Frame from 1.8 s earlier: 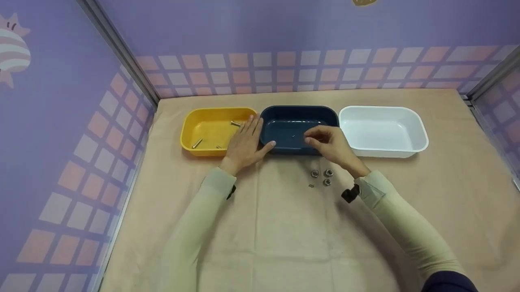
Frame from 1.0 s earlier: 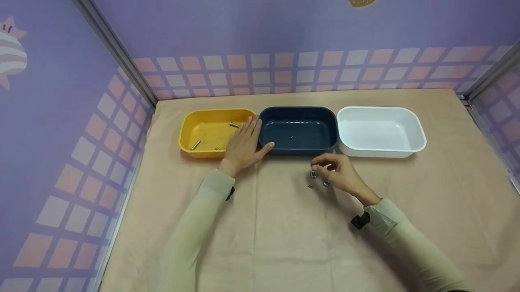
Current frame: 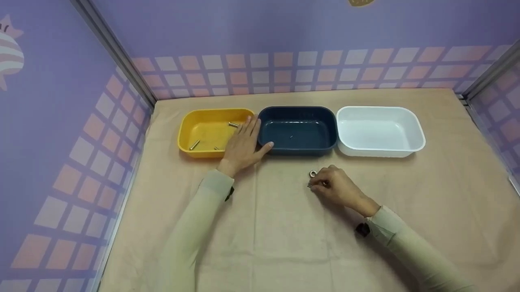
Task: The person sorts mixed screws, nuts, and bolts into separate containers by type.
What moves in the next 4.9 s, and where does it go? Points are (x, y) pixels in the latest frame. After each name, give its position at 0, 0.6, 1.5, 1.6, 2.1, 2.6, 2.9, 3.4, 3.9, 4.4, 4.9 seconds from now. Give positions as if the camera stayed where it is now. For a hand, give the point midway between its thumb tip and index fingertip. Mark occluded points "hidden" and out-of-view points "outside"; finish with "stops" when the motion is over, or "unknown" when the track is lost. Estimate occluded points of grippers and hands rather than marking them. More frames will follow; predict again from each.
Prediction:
small silver screw: (309, 186) (309, 186) (309, 186) (309, 186) (310, 182) (314, 169) (314, 162) (311, 146) (309, 129) (305, 125) (303, 122)
right hand: (307, 184) (306, 184) (306, 184) (307, 184) (309, 178) (312, 166) (312, 159) (309, 144) (307, 128) (303, 123) (302, 120)

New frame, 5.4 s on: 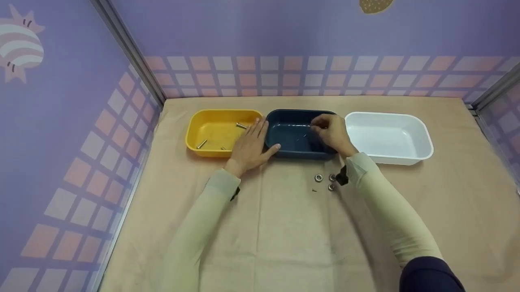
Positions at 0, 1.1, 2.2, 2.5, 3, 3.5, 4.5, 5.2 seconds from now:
small silver screw: (310, 127) (303, 135) stops
right hand: (309, 123) (312, 136) (313, 177) (311, 182) (311, 188) (310, 189) (311, 186) (312, 181)

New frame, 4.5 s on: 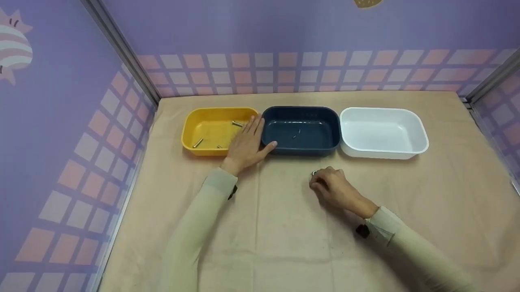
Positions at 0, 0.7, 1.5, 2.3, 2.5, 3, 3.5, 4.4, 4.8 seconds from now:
small silver screw: (310, 187) (310, 182) (317, 160) (316, 147) (315, 143) (311, 132) (307, 124) stops
right hand: (308, 183) (309, 178) (314, 159) (314, 146) (312, 141) (309, 131) (305, 122) (305, 118) (305, 118)

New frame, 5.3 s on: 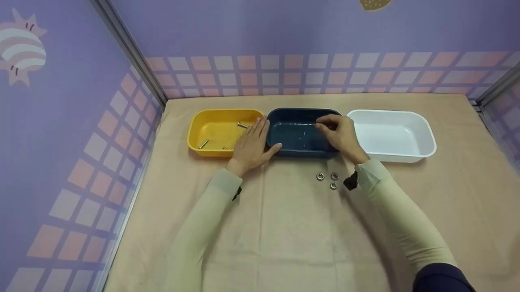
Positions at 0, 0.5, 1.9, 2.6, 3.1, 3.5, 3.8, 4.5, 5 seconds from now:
small silver screw: (309, 135) (305, 147) (305, 147) (305, 147) (305, 147) (305, 147) (305, 147) (305, 147) hidden
large steel hex nut: (320, 176) (320, 176) (320, 176) (320, 176) (320, 177) (321, 176) (320, 173) (330, 168) (348, 154)
left hand: (272, 130) (272, 131) (316, 169) (319, 175) (320, 174) (320, 174) (319, 172) (330, 167) (348, 153)
right hand: (314, 121) (327, 126) (407, 134) unknown

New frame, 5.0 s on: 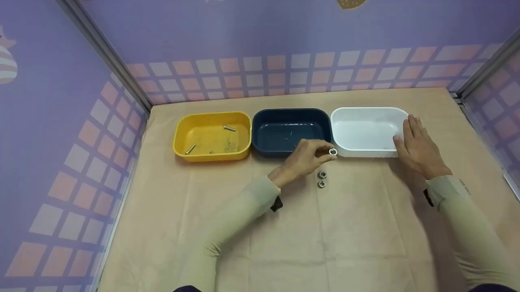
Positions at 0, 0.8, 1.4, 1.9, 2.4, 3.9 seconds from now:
large steel hex nut: (333, 152) (348, 134) (360, 121) (359, 111) hidden (357, 136)
left hand: (333, 151) (348, 134) (361, 120) (359, 109) (359, 108) (344, 124)

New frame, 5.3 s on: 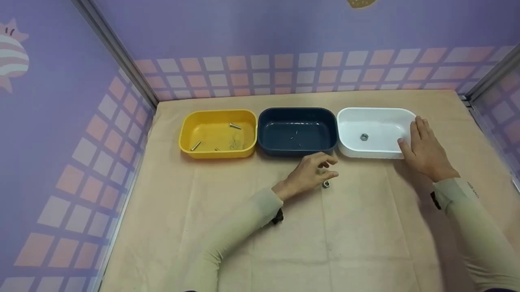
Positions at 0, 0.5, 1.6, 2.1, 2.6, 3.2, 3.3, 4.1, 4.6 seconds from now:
smaller steel hex nut: (326, 184) (326, 184) (326, 185) (328, 184) (330, 179) (339, 162) (342, 159) (368, 143) (375, 134)
left hand: (334, 166) (325, 181) (325, 183) (326, 182) (328, 177) (339, 161) (341, 158) (367, 142) (375, 135)

